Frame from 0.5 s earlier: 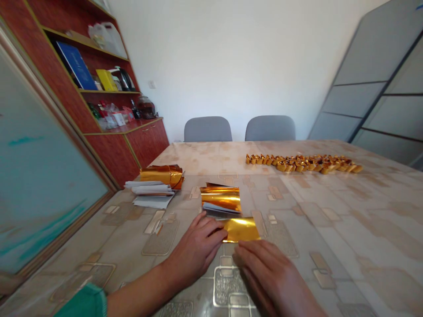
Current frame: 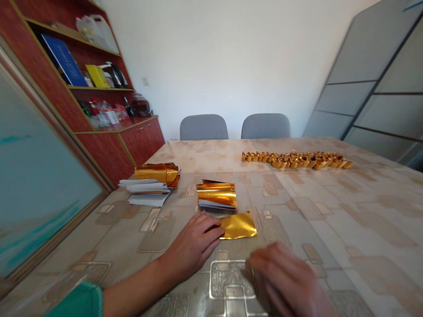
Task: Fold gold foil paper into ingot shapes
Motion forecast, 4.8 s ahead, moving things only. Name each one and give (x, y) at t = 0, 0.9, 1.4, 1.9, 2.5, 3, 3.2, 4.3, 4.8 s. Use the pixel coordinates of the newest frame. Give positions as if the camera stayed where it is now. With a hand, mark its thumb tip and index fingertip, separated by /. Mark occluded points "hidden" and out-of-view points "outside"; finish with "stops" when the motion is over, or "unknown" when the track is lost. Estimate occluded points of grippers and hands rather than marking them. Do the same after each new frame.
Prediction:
gold foil sheet: (235, 226) (234, 229) (233, 227) (234, 228) (222, 226) (228, 230) (224, 227) (230, 233) (231, 232)
left hand: (220, 238)/(228, 233) (217, 235)/(226, 230) (216, 235)/(225, 230) (222, 246)/(227, 236) (209, 242)/(214, 211) (216, 246)/(217, 214) (217, 238)/(217, 207) (215, 233)/(217, 211) (215, 229)/(217, 209)
right hand: (259, 244)/(242, 238) (247, 217)/(247, 227) unknown

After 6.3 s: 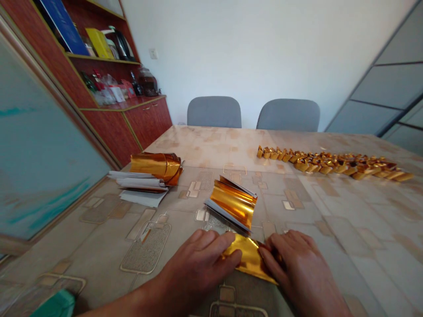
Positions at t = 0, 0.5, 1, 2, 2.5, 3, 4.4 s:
gold foil sheet: (247, 255) (246, 252) (250, 252) (246, 252) (243, 249) (240, 246) (245, 252)
loose stack of gold foil sheets: (232, 205) (232, 205) (232, 205) (214, 174) (158, 167) stops
left hand: (230, 259)/(238, 254) (239, 284)/(247, 268) outside/(263, 272) outside/(261, 271) outside/(260, 270) outside/(261, 270) outside/(236, 265)
right hand: (261, 246)/(270, 260) (267, 247)/(265, 248) (280, 289)/(264, 282) (220, 188)/(215, 190) (191, 177)/(185, 175) (259, 255)/(247, 250) (274, 308)/(261, 282)

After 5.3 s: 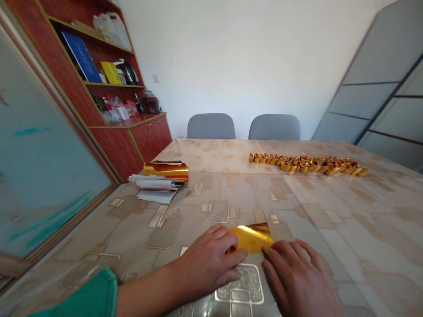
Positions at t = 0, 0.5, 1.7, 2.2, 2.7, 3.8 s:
gold foil sheet: (249, 239) (239, 241) (238, 233) (242, 250) (243, 256) (250, 247)
left hand: (241, 275)/(242, 260) (230, 279)/(238, 261) (228, 250)/(225, 249) (224, 263)/(224, 269) (221, 272)/(222, 265) (239, 283)/(235, 243)
right hand: (269, 259)/(263, 262) (259, 237)/(255, 239) (240, 246)/(238, 249) (248, 265)/(243, 272) (242, 272)/(242, 281) (280, 267)/(273, 263)

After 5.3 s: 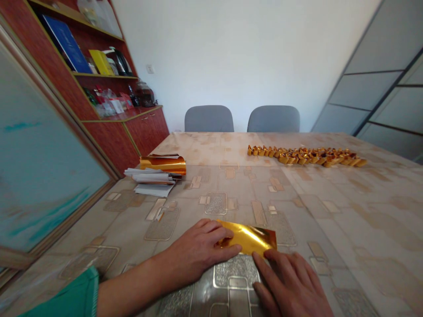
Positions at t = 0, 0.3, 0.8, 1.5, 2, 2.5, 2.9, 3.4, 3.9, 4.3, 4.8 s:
gold foil sheet: (246, 239) (244, 239) (244, 249) (244, 243) (245, 241) (244, 240) (244, 240) (245, 240) (245, 239) (243, 238) (241, 238)
left hand: (227, 256)/(243, 251) (214, 258)/(228, 255) (230, 270)/(226, 265) (218, 248)/(223, 251) (224, 241)/(224, 238) (221, 236)/(224, 234) (222, 236)/(223, 235) (221, 233)/(222, 234) (220, 233)/(219, 232) (225, 260)/(234, 250) (224, 284)/(236, 256)
right hand: (260, 280)/(252, 258) (267, 275)/(255, 258) (256, 264)/(259, 265) (239, 258)/(239, 265) (240, 248)/(240, 262) (244, 250)/(242, 262) (244, 249)/(242, 259) (245, 249)/(243, 257) (244, 250)/(239, 253) (241, 250)/(235, 245) (241, 252)/(233, 237)

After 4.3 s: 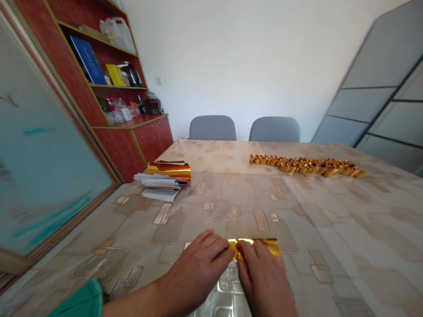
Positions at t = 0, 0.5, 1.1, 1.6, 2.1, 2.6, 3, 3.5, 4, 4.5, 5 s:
gold foil sheet: (246, 245) (244, 245) (244, 245) (245, 230) (246, 234) (246, 237) (244, 234) (245, 232) (242, 225) stops
left hand: (229, 266)/(237, 256) (227, 291)/(239, 263) (229, 291)/(240, 254) (224, 265)/(238, 239) (233, 232)/(234, 233) (239, 228)/(238, 226) (239, 229)/(239, 225) (235, 229)/(239, 211) (230, 221)/(230, 225) (236, 222)/(235, 222) (231, 236)/(241, 231)
right hand: (243, 257)/(237, 252) (243, 260)/(235, 244) (268, 248)/(259, 236) (266, 250)/(250, 244) (262, 264)/(250, 269) (261, 242)/(246, 238) (251, 240)/(245, 244) (258, 233)/(252, 244) (254, 238)/(255, 240) (256, 243)/(250, 242) (258, 239)/(255, 242)

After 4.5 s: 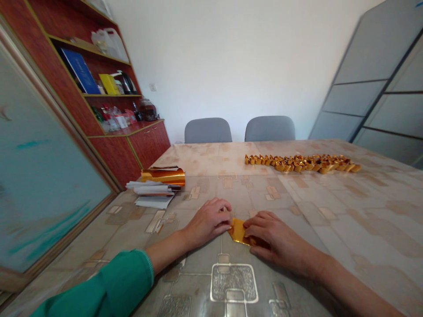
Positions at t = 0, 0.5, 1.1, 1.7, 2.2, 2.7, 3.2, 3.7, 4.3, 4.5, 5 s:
gold foil sheet: (239, 232) (239, 230) (246, 231) (248, 232) (242, 232) (237, 231) (239, 230) (244, 234) (242, 241) (238, 239) (227, 255)
left hand: (232, 225)/(230, 226) (225, 241)/(236, 234) (228, 255)/(238, 238) (223, 251)/(235, 234) (226, 239)/(232, 231) (225, 227)/(229, 223) (227, 232)/(226, 233) (226, 255)/(233, 241) (233, 238)/(235, 234) (232, 237)/(235, 234) (236, 234)/(239, 242)
right hand: (251, 247)/(246, 245) (254, 242)/(250, 245) (262, 232)/(262, 228) (264, 233)/(259, 228) (262, 225)/(255, 226) (252, 244)/(240, 248) (247, 247)/(234, 250) (263, 232)/(253, 235) (249, 230)/(246, 230) (252, 235)/(243, 238) (236, 259)/(238, 265)

